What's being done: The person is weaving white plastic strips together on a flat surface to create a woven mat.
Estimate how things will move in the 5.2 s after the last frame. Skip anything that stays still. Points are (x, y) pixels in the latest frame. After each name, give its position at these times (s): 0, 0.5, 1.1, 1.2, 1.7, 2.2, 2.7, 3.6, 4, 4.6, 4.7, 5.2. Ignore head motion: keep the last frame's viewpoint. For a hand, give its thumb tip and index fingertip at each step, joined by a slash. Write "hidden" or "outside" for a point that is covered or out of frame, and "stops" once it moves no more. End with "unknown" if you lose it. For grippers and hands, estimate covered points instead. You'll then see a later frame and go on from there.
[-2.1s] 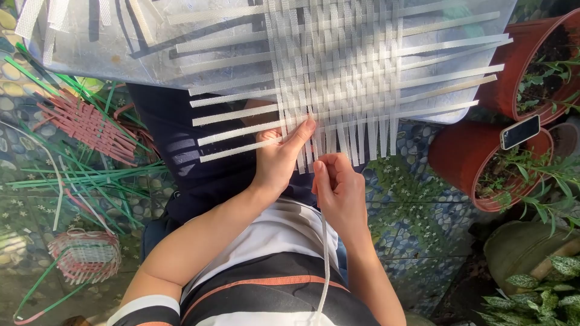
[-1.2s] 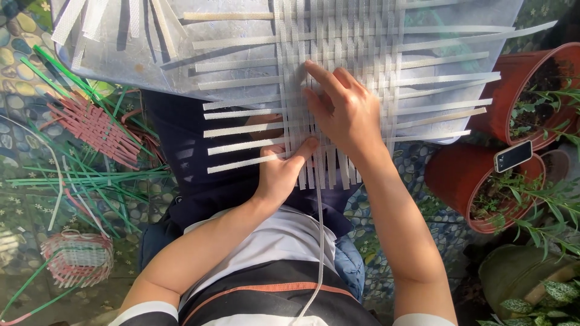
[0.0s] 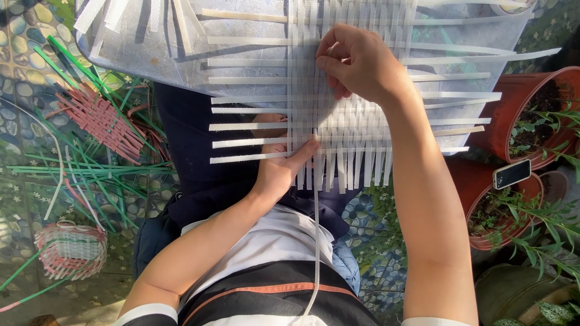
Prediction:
left hand: (315, 144)/(318, 138) (315, 143)/(315, 136) (316, 143)/(316, 137) (317, 144)/(315, 132) (318, 145)/(320, 148) (321, 146)/(320, 158) (316, 145)/(319, 142) (315, 145)/(319, 145) (316, 144)/(319, 140) (314, 148)/(315, 144) (315, 153)/(314, 148) (312, 150)/(303, 160)
right hand: (322, 60)/(322, 64) (324, 72)/(322, 71) (322, 67)/(324, 72) (322, 68)/(325, 74) (326, 71)/(326, 65) (320, 73)/(322, 67) (327, 68)/(324, 65) (324, 63)/(322, 64) stops

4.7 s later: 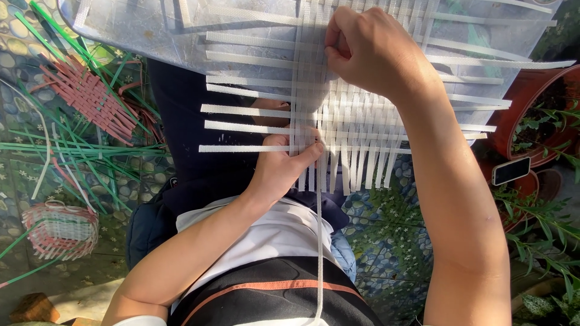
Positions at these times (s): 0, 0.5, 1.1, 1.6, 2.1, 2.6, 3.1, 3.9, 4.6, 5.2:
woven white plastic mat: (358, 63) (357, 63) (357, 62) (356, 62) (356, 61) (357, 62) (356, 62) (358, 69) (365, 71) (364, 74)
left hand: (321, 145)/(321, 140) (318, 142)/(308, 152) (316, 138)/(309, 110) (317, 136)/(307, 113) (316, 140)/(309, 121) (315, 137)/(311, 117) (319, 142)/(313, 130) (323, 140)/(310, 121) (326, 138)/(323, 139) (322, 142)/(323, 142)
right hand: (338, 47)/(338, 50) (340, 47)/(338, 51) (342, 48)/(337, 50) (341, 49)/(337, 48) (341, 52)/(336, 43) (340, 56)/(334, 42) (340, 57)/(334, 43) (362, 223)/(368, 234) (325, 195)/(312, 206) (324, 192)/(321, 221)

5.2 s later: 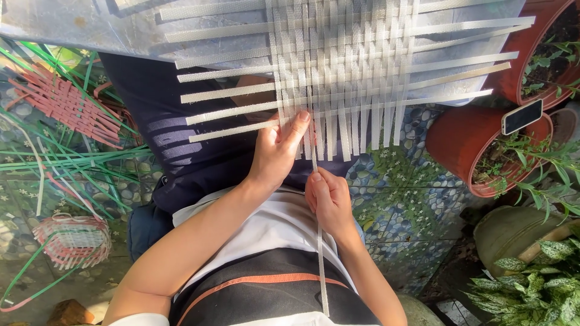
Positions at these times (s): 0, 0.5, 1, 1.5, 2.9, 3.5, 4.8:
long white plastic strip: (314, 156) (311, 154) (313, 154) (313, 153) (315, 144) stops
left hand: (307, 118)/(309, 117) (306, 118)/(305, 123) (306, 121)/(301, 129) (306, 121)/(302, 128) (313, 38)/(292, 2) (305, 31)/outside (304, 16)/outside
right hand: (315, 172)/(316, 203) (314, 165)/(300, 187) (315, 165)/(305, 193) (317, 164)/(309, 192) (311, 163)/(295, 172) (313, 163)/(296, 172) (313, 164)/(298, 176)

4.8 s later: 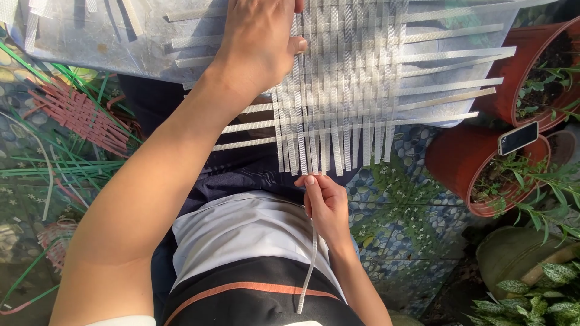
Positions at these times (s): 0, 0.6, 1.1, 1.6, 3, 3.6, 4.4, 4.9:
long white plastic strip: (314, 158) (314, 159) (313, 157) (313, 153) (303, 152) (303, 148) (314, 148) (314, 148)
woven white plastic mat: (337, 52) (338, 52) (337, 41) (337, 41) (336, 38) (335, 39) (336, 44) (336, 44)
left hand: (304, 43)/(295, 16) (309, 58)/(297, 16) (305, 65)/(299, 1) (304, 49)/(299, 8) (294, 13)/outside (297, 18)/outside (303, 0)/(284, 8) (301, 12)/(283, 7)

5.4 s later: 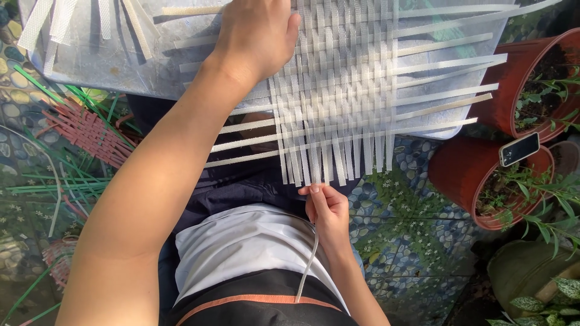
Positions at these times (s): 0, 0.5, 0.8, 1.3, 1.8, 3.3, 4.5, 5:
left hand: (295, 13)/(281, 19) (281, 10)/(289, 14) (280, 16)/(292, 17) (274, 7)/(291, 11) (289, 7)/outside (291, 20)/(294, 6) unknown
right hand: (314, 185)/(299, 193) (317, 190)/(302, 196) (316, 188)/(302, 193) (315, 192)/(299, 198) (313, 195)/(299, 201) (312, 194)/(301, 207) (310, 193)/(296, 204) (308, 195)/(294, 206)

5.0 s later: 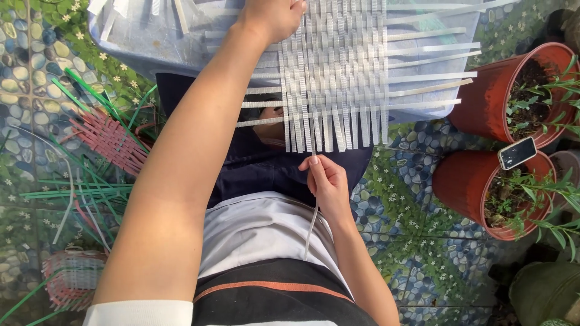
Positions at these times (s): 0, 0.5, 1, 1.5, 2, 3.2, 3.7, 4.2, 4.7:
long white plastic strip: (311, 129) (310, 128) (310, 125) (305, 118) (308, 114) stops
left hand: (304, 2)/(282, 17) (297, 6)/(279, 16) (301, 1)/(279, 12) (299, 10)/(292, 2) (299, 21)/outside outside outside outside outside

